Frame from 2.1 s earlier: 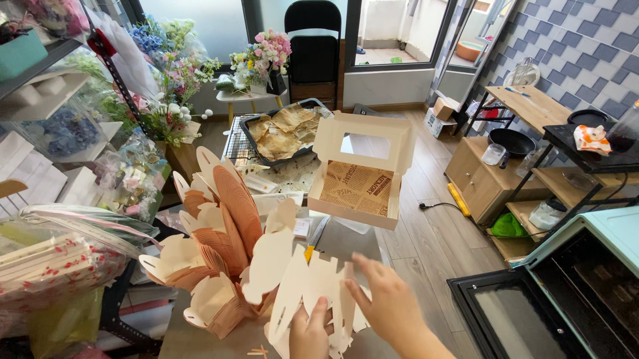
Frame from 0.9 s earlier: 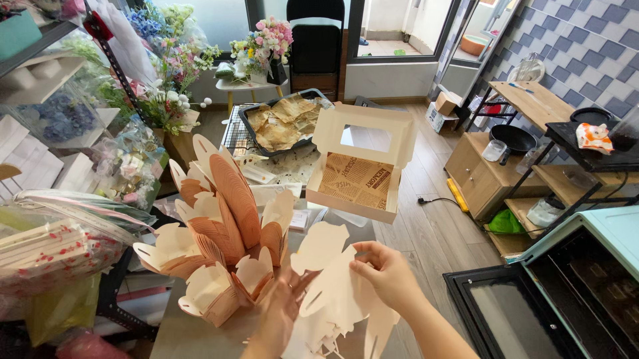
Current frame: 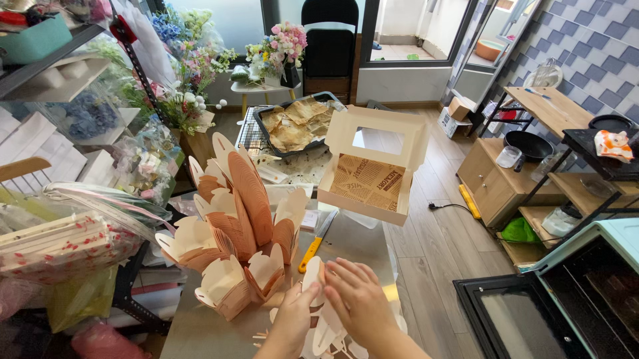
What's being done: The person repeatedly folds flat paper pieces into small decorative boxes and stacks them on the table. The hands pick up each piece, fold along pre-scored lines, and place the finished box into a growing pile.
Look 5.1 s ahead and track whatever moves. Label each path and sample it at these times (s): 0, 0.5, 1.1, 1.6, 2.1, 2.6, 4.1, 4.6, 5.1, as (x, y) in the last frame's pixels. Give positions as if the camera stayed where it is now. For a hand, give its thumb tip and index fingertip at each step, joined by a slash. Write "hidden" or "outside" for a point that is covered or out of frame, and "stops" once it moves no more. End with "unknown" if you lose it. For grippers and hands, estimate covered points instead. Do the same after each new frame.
peach paper favor box: (321, 299) (334, 287) (347, 296) (341, 304) (348, 303) (352, 294) (343, 308) (331, 298) (312, 300)
left hand: (314, 284)/(323, 283) (296, 274)/(305, 266) (346, 317)/(326, 299) (340, 284)/(345, 274) (351, 293)/(351, 277) (343, 281)/(339, 262) (333, 288)/(338, 289) (348, 315)/(329, 305) (287, 287)/(284, 282)
right hand: (328, 290)/(327, 265) (370, 286)/(381, 257) (372, 293)/(362, 274) (378, 296)/(373, 285) (373, 302)/(368, 289) (376, 295)/(379, 278) (355, 285)/(351, 279) (344, 299)/(339, 290) (317, 317)/(320, 274)

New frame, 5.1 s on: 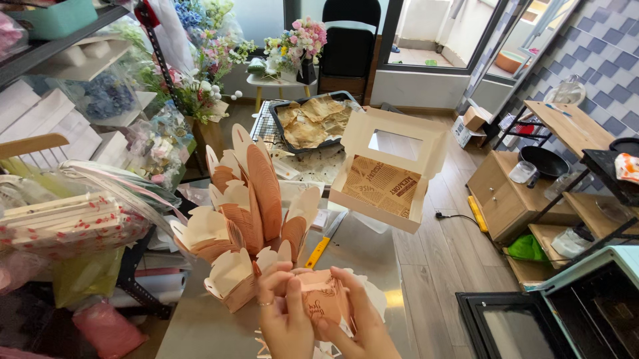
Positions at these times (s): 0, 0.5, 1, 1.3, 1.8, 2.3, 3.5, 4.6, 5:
peach paper favor box: (323, 299) (271, 261) (263, 271) (267, 272) (277, 275) (281, 278) hidden hidden hidden
short stack of nested peach boxes: (272, 260) (272, 260) (272, 260) (272, 260) (273, 285) (277, 287) (321, 256) (319, 270) (323, 260)
left hand: (297, 284)/(295, 279) (278, 316)/(275, 311) (279, 316)/(272, 309) (273, 314)/(265, 307) (287, 309)/(261, 286) (289, 306)/(270, 286) (295, 325)/(279, 300) (298, 305)/(281, 268) (313, 326)/(307, 305)
right hand: (327, 317)/(333, 274) (290, 277)/(272, 249) (278, 274)/(259, 258) (288, 277)/(271, 260) (289, 287)/(296, 284) (294, 291)/(299, 294) (325, 257)/(340, 239) (333, 298)/(347, 277) (331, 259)/(339, 267)

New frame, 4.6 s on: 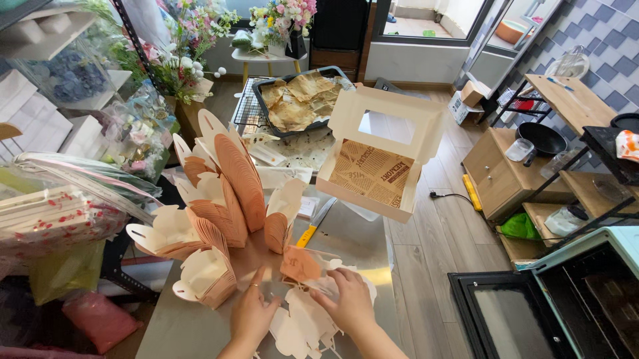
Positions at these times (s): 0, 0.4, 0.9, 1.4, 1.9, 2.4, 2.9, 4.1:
short stack of nested peach boxes: (302, 265) (305, 255) (248, 289) (256, 285) stops
peach paper favor box: hidden hidden hidden (326, 301) (330, 304) (324, 307) (319, 307) (340, 294)
left hand: (281, 302)/(262, 264) (295, 323)/(290, 301) (267, 322)/(238, 284) (274, 308)/(238, 290) (313, 317)/(280, 286) (318, 310)/(322, 308) (314, 308)/(315, 308) (321, 287)/(328, 284)
right hand: (315, 295)/(331, 272) (315, 253)/(323, 260) (279, 298)/(279, 291) (338, 295)/(355, 267) (357, 294)/(360, 280) (353, 284)/(356, 272) (345, 295)/(351, 267) (345, 277)/(341, 269)

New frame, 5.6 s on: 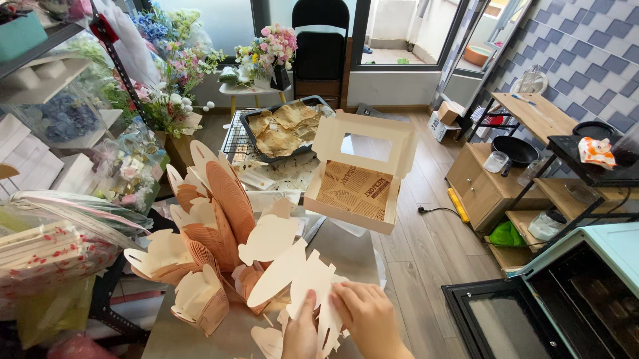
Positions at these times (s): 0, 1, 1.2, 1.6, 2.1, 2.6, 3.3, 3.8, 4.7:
peach paper favor box: (300, 274) (315, 300) (316, 308) (320, 317) (323, 300) (343, 320) (327, 301) (333, 301) (331, 334)
left hand: (306, 295)/(320, 291) (295, 289)/(307, 283) (298, 298)/(309, 292) (313, 305)/(322, 299) (275, 292)/(288, 283) (330, 341)/(327, 312) (313, 284)/(320, 281) (323, 285)/(324, 271) (334, 326)/(331, 307)
right hand: (334, 295)/(339, 285) (335, 288)/(338, 278) (330, 294)/(335, 277) (328, 300)/(325, 281) (363, 292)/(368, 271) (361, 298)/(354, 297) (368, 308)/(363, 298) (367, 307)/(375, 312) (346, 320)/(352, 296)

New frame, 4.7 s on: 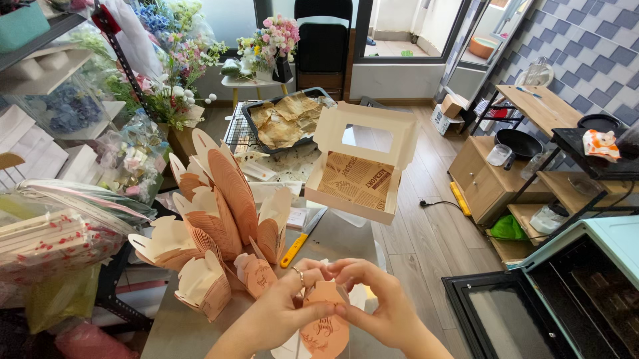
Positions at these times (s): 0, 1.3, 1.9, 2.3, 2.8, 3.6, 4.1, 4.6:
short stack of nested peach boxes: (256, 273) (256, 273) (256, 273) (256, 273) (256, 274) (257, 305) (255, 274) (260, 274)
peach paper favor box: (326, 317) (323, 304) (323, 300) (317, 311) (338, 326) (273, 294) hidden hidden
left hand: (328, 309)/(325, 291) (338, 321)/(308, 308) (338, 321)/(312, 310) (294, 294)/(284, 289) (267, 286)/(250, 284) (281, 321)/(264, 290) (266, 296)/(244, 282) (265, 312)/(244, 305)
right hand: (340, 304)/(346, 281) (335, 300)/(328, 285) (325, 303)/(327, 293) (322, 330)/(330, 285) (358, 336)/(348, 309) (290, 304)/(276, 306) (338, 281)/(342, 263) (336, 300)/(354, 280)

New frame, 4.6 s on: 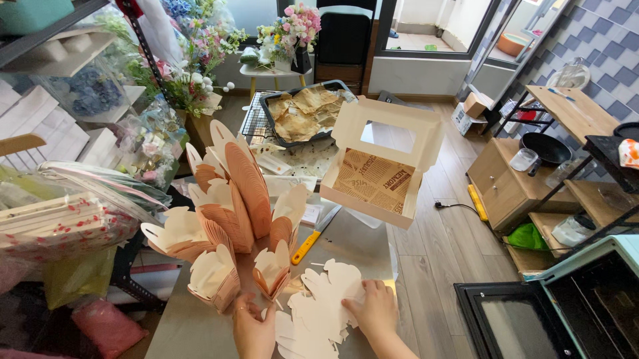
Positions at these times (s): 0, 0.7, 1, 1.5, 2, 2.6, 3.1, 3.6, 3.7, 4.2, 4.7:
peach paper favor box: (329, 302) (344, 300) (342, 293) (329, 302) (313, 286) (317, 278) (326, 273) (333, 270) (329, 271) (344, 293) (346, 307)
left hand: (273, 308)/(253, 299) (336, 317)/(334, 312) (336, 301)/(339, 286) (311, 291)/(311, 281) (316, 302)/(325, 291) (323, 295)/(332, 289) (332, 294)/(341, 286) (352, 301)/(350, 276) (348, 311)/(341, 285) (312, 287)/(327, 267) (329, 288)/(332, 279)
right hand: (346, 301)/(365, 282) (372, 288)/(371, 271) (365, 307)/(368, 277) (352, 303)/(347, 299) (358, 291)/(366, 272) (365, 287)/(365, 259) (363, 284)/(370, 262) (359, 271)/(365, 262) (353, 271)/(359, 266) (358, 280)/(359, 257) (347, 279)/(340, 263)

